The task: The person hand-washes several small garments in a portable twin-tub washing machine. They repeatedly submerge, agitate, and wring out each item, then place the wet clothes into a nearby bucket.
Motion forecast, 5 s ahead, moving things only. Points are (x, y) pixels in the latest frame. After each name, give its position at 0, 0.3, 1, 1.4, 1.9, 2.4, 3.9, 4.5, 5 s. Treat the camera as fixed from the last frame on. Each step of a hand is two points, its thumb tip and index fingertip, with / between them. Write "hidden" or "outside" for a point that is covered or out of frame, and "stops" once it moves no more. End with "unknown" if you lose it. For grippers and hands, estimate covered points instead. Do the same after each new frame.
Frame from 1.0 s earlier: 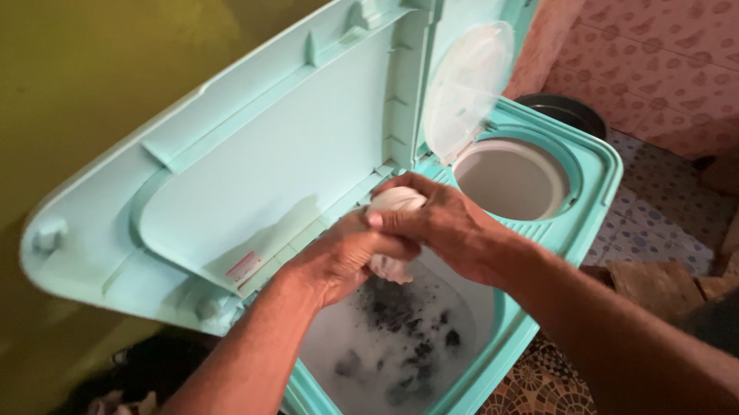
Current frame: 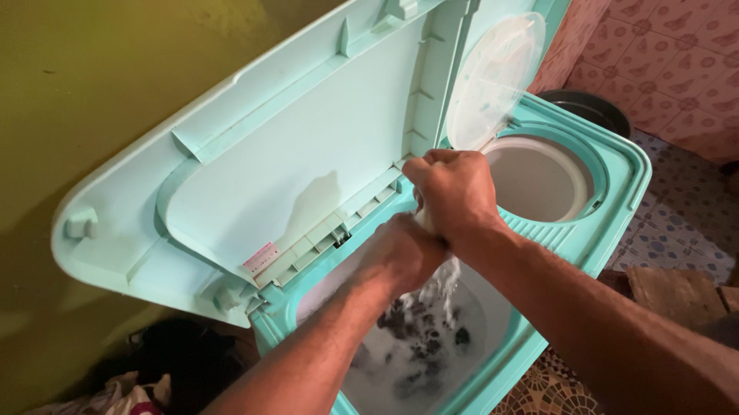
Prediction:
small white garment: (425, 219) (425, 218) (417, 202) (422, 213) (454, 214) (590, 215) outside outside outside
left hand: (447, 245)/(428, 255) (422, 254)/(419, 251) (413, 244)/(406, 240) (398, 224)/(377, 192) (429, 217)/(414, 195) (635, 212)/(600, 193) outside outside outside
right hand: (411, 169)/(416, 189) (411, 176)/(415, 187) (387, 176)/(407, 196) (411, 188)/(411, 197) (473, 213)/(452, 208) (705, 252)/(658, 206) outside outside outside

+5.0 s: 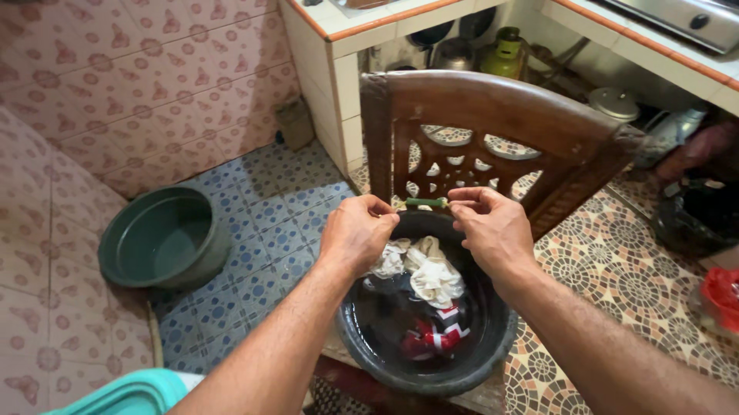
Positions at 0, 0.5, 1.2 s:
left hand: (394, 218)/(389, 214) (402, 221)/(400, 207) (407, 251)/(406, 239)
right hand: (454, 206)/(452, 198) (454, 208)/(447, 200) (477, 241)/(469, 232)

